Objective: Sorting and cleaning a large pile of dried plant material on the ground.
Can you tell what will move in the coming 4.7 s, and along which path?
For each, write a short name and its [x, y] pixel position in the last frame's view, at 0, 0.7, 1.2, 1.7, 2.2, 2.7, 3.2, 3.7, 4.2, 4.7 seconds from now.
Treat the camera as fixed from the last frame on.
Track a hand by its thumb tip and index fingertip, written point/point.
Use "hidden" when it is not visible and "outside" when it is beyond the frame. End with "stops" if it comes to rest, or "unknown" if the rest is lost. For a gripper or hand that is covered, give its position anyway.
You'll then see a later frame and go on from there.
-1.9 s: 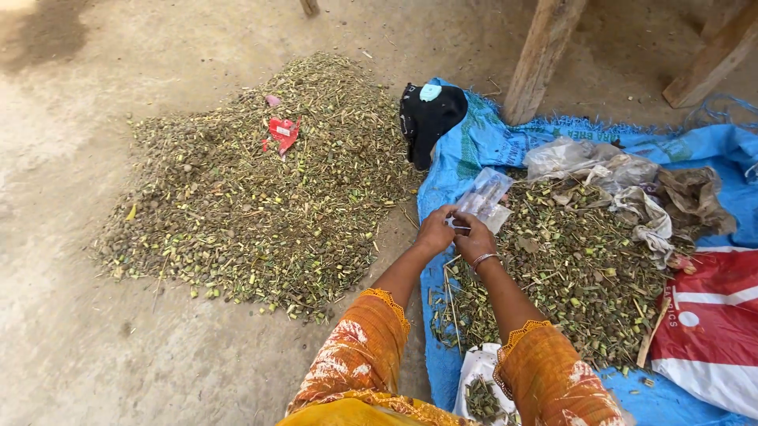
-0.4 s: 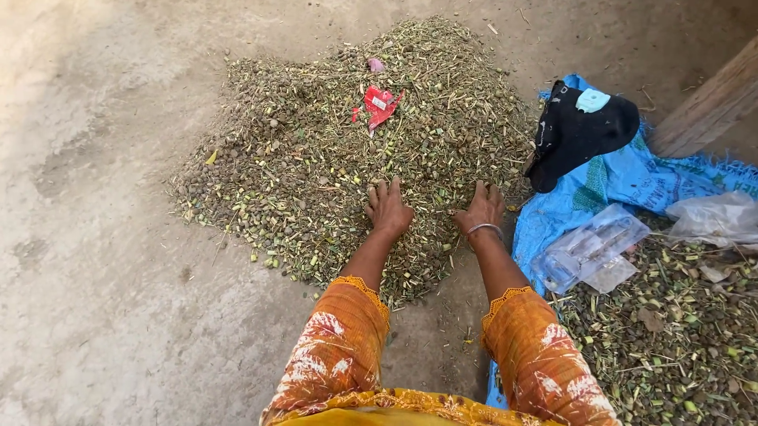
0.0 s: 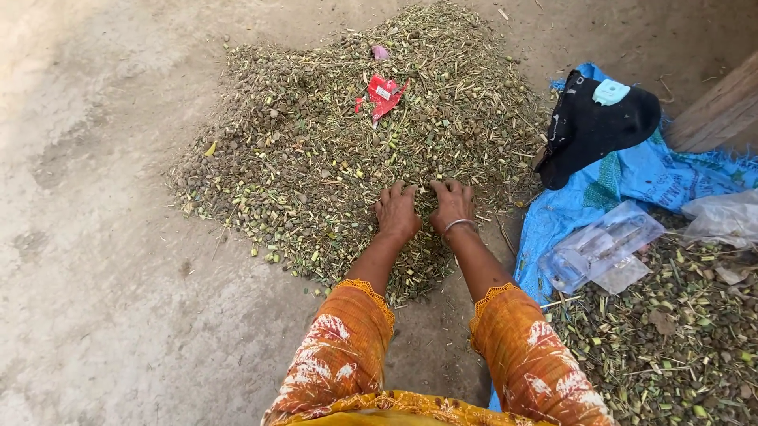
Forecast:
handful of dried plant material: hidden hidden [413, 233] [407, 230] [417, 221] [423, 221] [423, 224] [421, 218] [425, 215] [426, 214]
left hand: [411, 224]/[413, 188] [396, 252]/[388, 214] [409, 257]/[403, 217] [403, 209]/[399, 212] [410, 211]/[413, 201] [403, 206]/[406, 195] [415, 216]/[409, 209] [405, 203]/[411, 194] [402, 203]/[410, 188] [428, 203]/[405, 190]
right hand: [440, 218]/[434, 185] [444, 246]/[438, 204] [429, 257]/[420, 220] [414, 227]/[410, 213] [417, 220]/[425, 205] [454, 221]/[438, 203] [435, 223]/[439, 202] [434, 215]/[440, 198] [450, 214]/[445, 191] [449, 208]/[431, 185]

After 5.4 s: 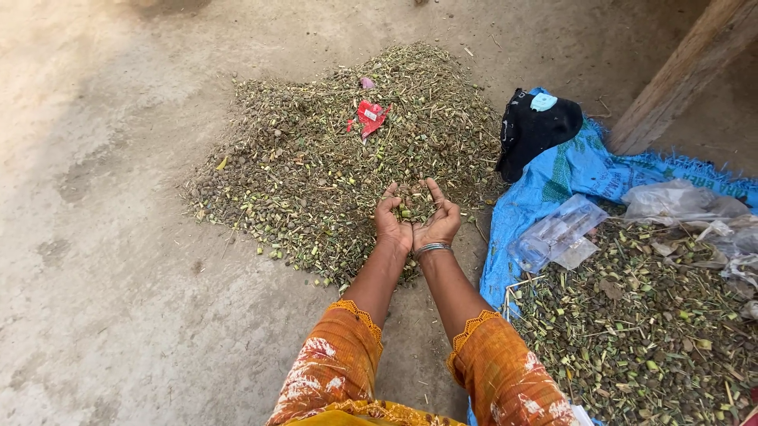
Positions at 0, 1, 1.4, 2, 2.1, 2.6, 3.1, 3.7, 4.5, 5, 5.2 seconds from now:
handful of dried plant material: [415, 204] [534, 230] [619, 269] hidden hidden hidden hidden hidden hidden hidden hidden
left hand: [398, 198]/[396, 183] [502, 203]/[528, 205] [587, 234]/[609, 241] [666, 260]/[640, 271] [664, 258]/[644, 268] [608, 231]/[614, 244] [493, 204]/[496, 206] [417, 245]/[410, 246] [395, 230]/[389, 203] [391, 238]/[392, 209] [386, 240]/[390, 215]
right hand: [447, 200]/[428, 178] [578, 243]/[562, 213] [671, 294]/[657, 259] [747, 327]/[725, 306] [744, 329]/[716, 307] [676, 289]/[651, 263] [512, 227]/[507, 214] [415, 254]/[412, 248] [425, 228]/[421, 201] [411, 237]/[401, 208] [410, 241]/[398, 216]

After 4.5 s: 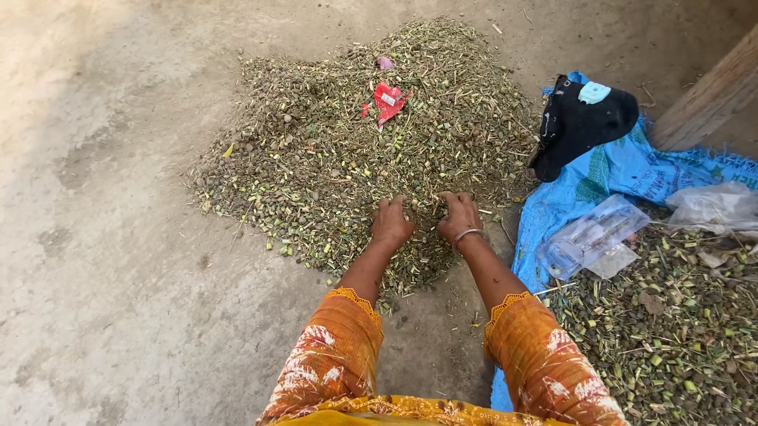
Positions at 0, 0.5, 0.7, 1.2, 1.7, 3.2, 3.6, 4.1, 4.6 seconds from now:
handful of dried plant material: hidden [415, 218] [412, 223] [416, 221] hidden [405, 224] [428, 223] stops
left hand: [411, 229]/[404, 199] [406, 237]/[408, 205] [400, 239]/[405, 212] [402, 242]/[405, 208] [380, 217]/[364, 179] [378, 208]/[395, 204] [406, 198]/[421, 193] [419, 217]/[411, 188] [419, 213]/[416, 187]
right hand: [443, 228]/[440, 198] [427, 237]/[417, 205] [426, 241]/[414, 214] [423, 243]/[418, 205] [439, 213]/[440, 182] [426, 208]/[412, 204] [458, 221]/[449, 209] [464, 212]/[444, 189] [443, 208]/[449, 191]

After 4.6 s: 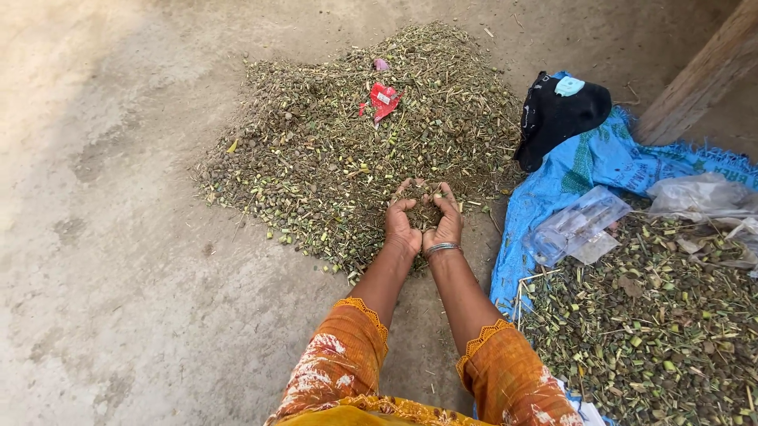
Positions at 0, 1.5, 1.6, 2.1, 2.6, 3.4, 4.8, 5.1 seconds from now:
handful of dried plant material: [423, 207] [418, 203] [419, 203] [424, 205] [418, 198] [423, 193] [518, 209] [571, 223]
left hand: [413, 201]/[411, 178] [410, 209]/[402, 178] [407, 206]/[401, 178] [395, 192]/[406, 179] [382, 188]/[410, 178] [407, 180]/[408, 172] [480, 185]/[513, 178] [533, 192]/[568, 191]
right hand: [437, 197]/[443, 182] [429, 200]/[434, 174] [428, 203]/[433, 174] [455, 191]/[438, 172] [419, 208]/[436, 171] [421, 193]/[434, 165] [565, 211]/[546, 181] [622, 229]/[603, 197]

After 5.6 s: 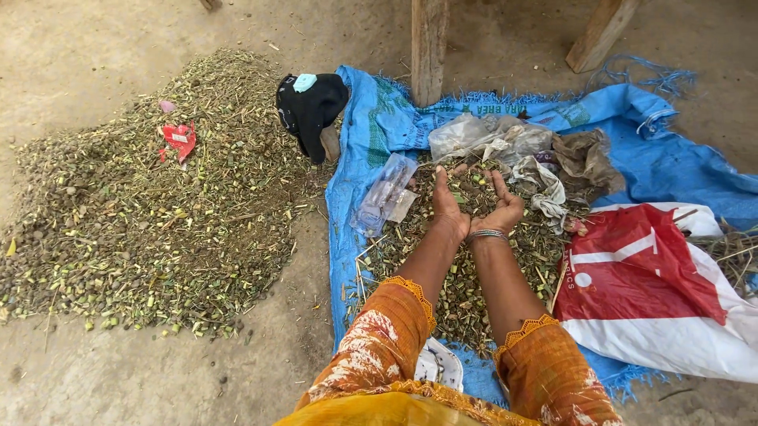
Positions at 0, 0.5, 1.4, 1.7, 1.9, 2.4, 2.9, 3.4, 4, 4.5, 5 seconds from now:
handful of dried plant material: hidden hidden hidden hidden hidden hidden hidden [240, 208] [242, 212] [262, 221] [255, 212]
left hand: [437, 168]/[450, 180] [457, 153]/[454, 164] [283, 172]/[305, 171] [253, 177]/[276, 177] [246, 185]/[266, 186] [214, 189]/[230, 192] [214, 184]/[231, 189] [210, 196]/[229, 198] [220, 202]/[235, 209] [234, 215]/[239, 211] [246, 211]/[231, 202]
right hand: [510, 192]/[494, 167] [510, 169]/[512, 162] [316, 178]/[307, 167] [283, 186]/[275, 172] [270, 192]/[262, 179] [255, 194]/[250, 166] [254, 168]/[240, 132] [253, 205]/[231, 194] [251, 212]/[239, 202] [278, 201]/[268, 195] [257, 204]/[263, 182]

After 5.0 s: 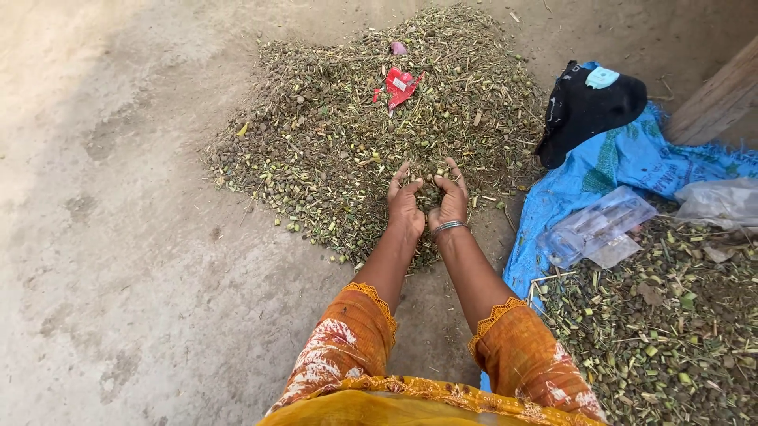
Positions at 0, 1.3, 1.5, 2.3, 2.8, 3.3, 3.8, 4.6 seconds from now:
handful of dried plant material: [428, 183] [437, 179] [432, 178] [438, 174] [442, 166] [449, 174] [483, 181] [620, 216]
left hand: [421, 179]/[407, 164] [415, 175]/[419, 154] [408, 162]/[419, 154] [402, 159]/[424, 147] [438, 168]/[419, 153] [413, 156]/[432, 147] [440, 160]/[468, 149] [576, 179]/[613, 178]
right hand: [437, 178]/[448, 157] [461, 179]/[465, 150] [445, 173]/[463, 151] [454, 184]/[469, 149] [445, 167]/[468, 147] [488, 169]/[471, 145] [525, 185]/[509, 152] [670, 234]/[661, 193]

